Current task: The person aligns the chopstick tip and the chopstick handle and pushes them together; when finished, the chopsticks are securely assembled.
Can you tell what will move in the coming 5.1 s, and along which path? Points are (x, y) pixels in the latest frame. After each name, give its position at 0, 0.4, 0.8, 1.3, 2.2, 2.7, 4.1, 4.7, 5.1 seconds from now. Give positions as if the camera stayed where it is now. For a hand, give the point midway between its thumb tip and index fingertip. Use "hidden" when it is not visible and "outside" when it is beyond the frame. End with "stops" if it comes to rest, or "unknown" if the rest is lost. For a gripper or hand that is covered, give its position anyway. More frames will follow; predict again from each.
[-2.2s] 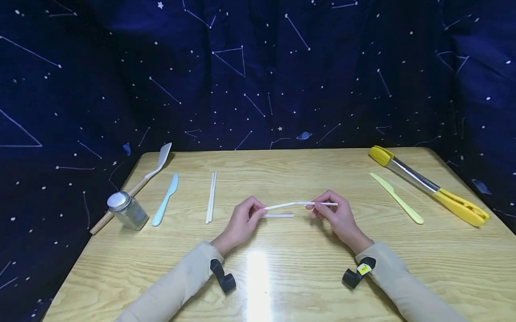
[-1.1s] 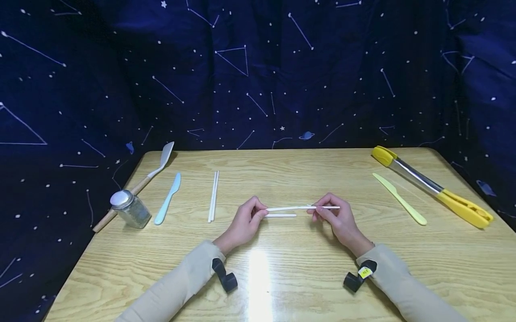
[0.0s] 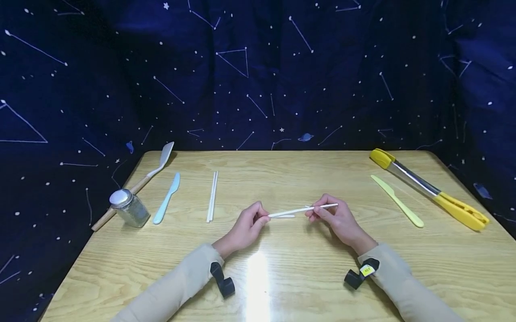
white chopstick handle: (280, 214) (282, 234) (285, 248) (286, 256) (276, 235) (257, 219) (237, 212) (231, 211) (232, 209)
white chopstick tip: (318, 207) (316, 206) (309, 215) (305, 219) (293, 199) (264, 185) (239, 188) (233, 185) (233, 184)
left hand: (274, 219) (289, 232) (295, 231) (298, 243) (287, 224) (267, 205) (247, 204) (240, 203) (243, 196)
right hand: (318, 207) (317, 204) (311, 213) (306, 218) (315, 209) (325, 202) (328, 205) (328, 211) (329, 210)

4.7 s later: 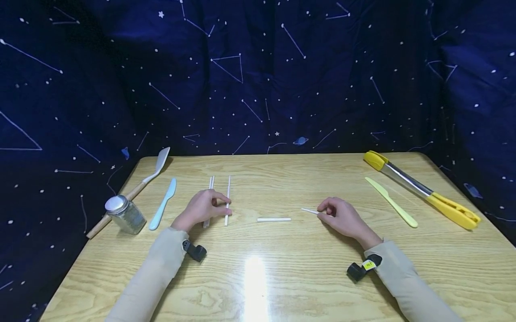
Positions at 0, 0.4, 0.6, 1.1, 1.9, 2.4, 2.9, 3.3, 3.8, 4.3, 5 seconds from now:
white chopstick tip: (318, 213) (318, 211) (318, 210) (321, 206) (317, 202) (319, 201) (316, 203) stops
left hand: (237, 207) (239, 200) (242, 199) (252, 211) (268, 220) (269, 218) (271, 218) (271, 217) (272, 218) (273, 221) (273, 222)
right hand: (324, 213) (324, 212) (325, 211) (326, 207) (320, 203) (321, 204) (319, 206) stops

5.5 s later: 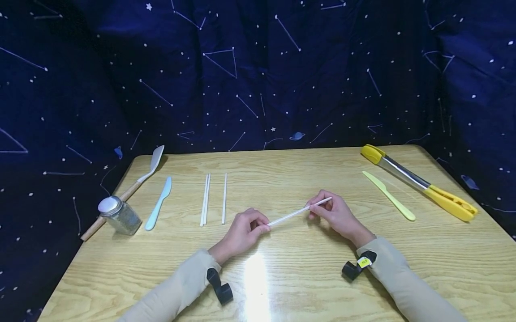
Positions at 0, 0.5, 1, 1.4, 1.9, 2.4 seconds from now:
white chopstick handle: (274, 223) (273, 237) (280, 252) (282, 262) (281, 260) (269, 238)
white chopstick tip: (311, 207) (309, 205) (299, 215) (294, 221) (292, 219) (273, 199)
left hand: (275, 227) (284, 234) (294, 248) (295, 250) (293, 249) (279, 227)
right hand: (316, 207) (315, 201) (303, 211) (296, 220) (297, 219) (302, 212)

